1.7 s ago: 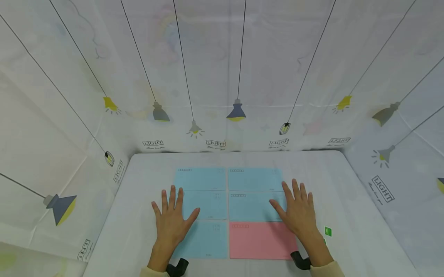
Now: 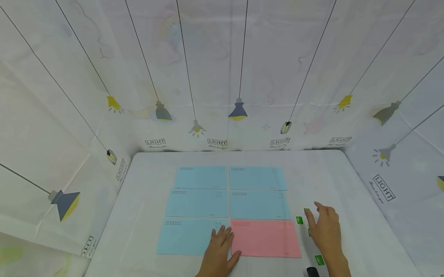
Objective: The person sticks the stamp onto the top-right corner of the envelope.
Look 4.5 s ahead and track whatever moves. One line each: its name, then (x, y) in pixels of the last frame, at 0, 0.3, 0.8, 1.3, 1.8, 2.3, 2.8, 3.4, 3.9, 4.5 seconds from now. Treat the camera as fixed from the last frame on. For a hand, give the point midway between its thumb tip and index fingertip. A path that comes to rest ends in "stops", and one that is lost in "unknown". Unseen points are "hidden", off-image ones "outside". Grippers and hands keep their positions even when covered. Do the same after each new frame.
green postage stamp: (329, 229) (329, 229) (329, 229) (329, 229) (329, 228) (329, 227) (329, 227) (329, 224) (307, 218) (287, 221)
right hand: (315, 205) (321, 209) (337, 217) (338, 226) (336, 227) (334, 226) (335, 224) (337, 220) (312, 214) (292, 216)

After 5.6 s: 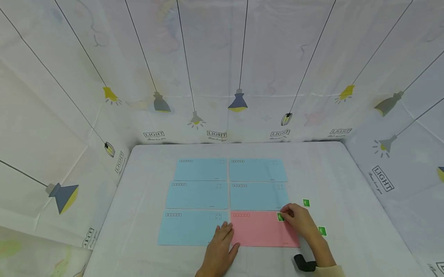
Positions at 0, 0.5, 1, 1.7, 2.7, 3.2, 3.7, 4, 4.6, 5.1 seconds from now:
green postage stamp: (306, 202) (306, 202) (306, 202) hidden (306, 202) (306, 202) (307, 202) (308, 199) (288, 192) (264, 194)
left hand: (242, 234) (241, 234) (241, 234) (229, 228) (179, 232) (172, 235) stops
right hand: (286, 212) (286, 213) (286, 213) (303, 204) (311, 200) (311, 201) (313, 199) (314, 196) (295, 188) (270, 190)

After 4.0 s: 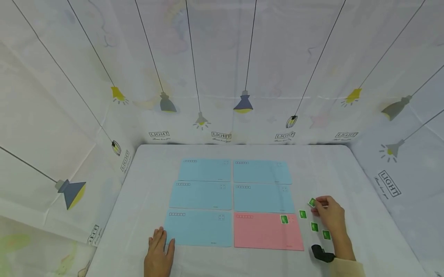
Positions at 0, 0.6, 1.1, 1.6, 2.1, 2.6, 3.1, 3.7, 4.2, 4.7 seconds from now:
green postage stamp: (312, 202) (293, 194) (269, 196) (240, 205) (219, 214) (216, 217) stops
right hand: (319, 200) (299, 191) (274, 192) (246, 202) (226, 210) (222, 213) (222, 213) (221, 214) (222, 213) (230, 210)

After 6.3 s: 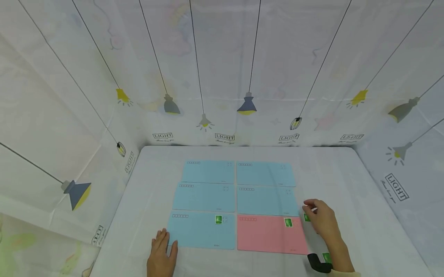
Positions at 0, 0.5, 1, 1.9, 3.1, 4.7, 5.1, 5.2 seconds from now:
green postage stamp: (307, 218) (307, 218) (307, 218) (307, 217) (306, 217) (239, 184) (226, 187) (223, 188)
left hand: (178, 236) (178, 236) (178, 235) (178, 230) (186, 202) (186, 202) unknown
right hand: (307, 205) (313, 211) (313, 213) (313, 213) (312, 212) (245, 181) (232, 184) (230, 184)

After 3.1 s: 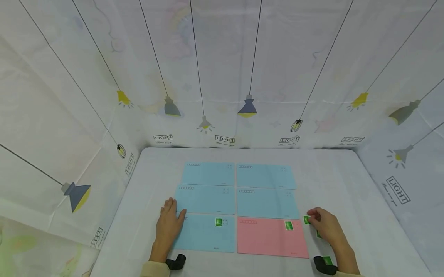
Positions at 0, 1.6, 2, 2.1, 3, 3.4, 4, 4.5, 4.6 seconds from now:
green postage stamp: (307, 220) (239, 186) (226, 189) (223, 190) stops
right hand: (313, 215) (246, 183) (233, 186) (230, 186) (227, 187) (227, 187) (228, 186) (242, 182) (245, 182)

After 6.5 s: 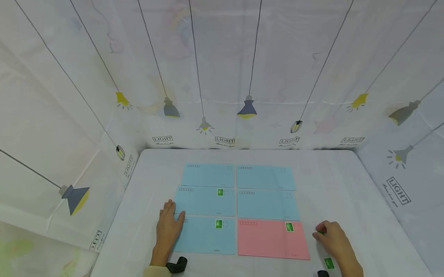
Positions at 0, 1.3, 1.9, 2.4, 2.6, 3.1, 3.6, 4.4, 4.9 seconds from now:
green postage stamp: hidden (321, 233) (322, 233) (322, 232) (322, 226) (307, 212) (293, 197) (284, 195) (283, 195)
left hand: (185, 206) (200, 202) (247, 207) (251, 209) stops
right hand: (319, 230) (325, 230) (324, 230) (327, 227) (327, 221) (315, 209) (299, 193) (289, 191) (289, 191)

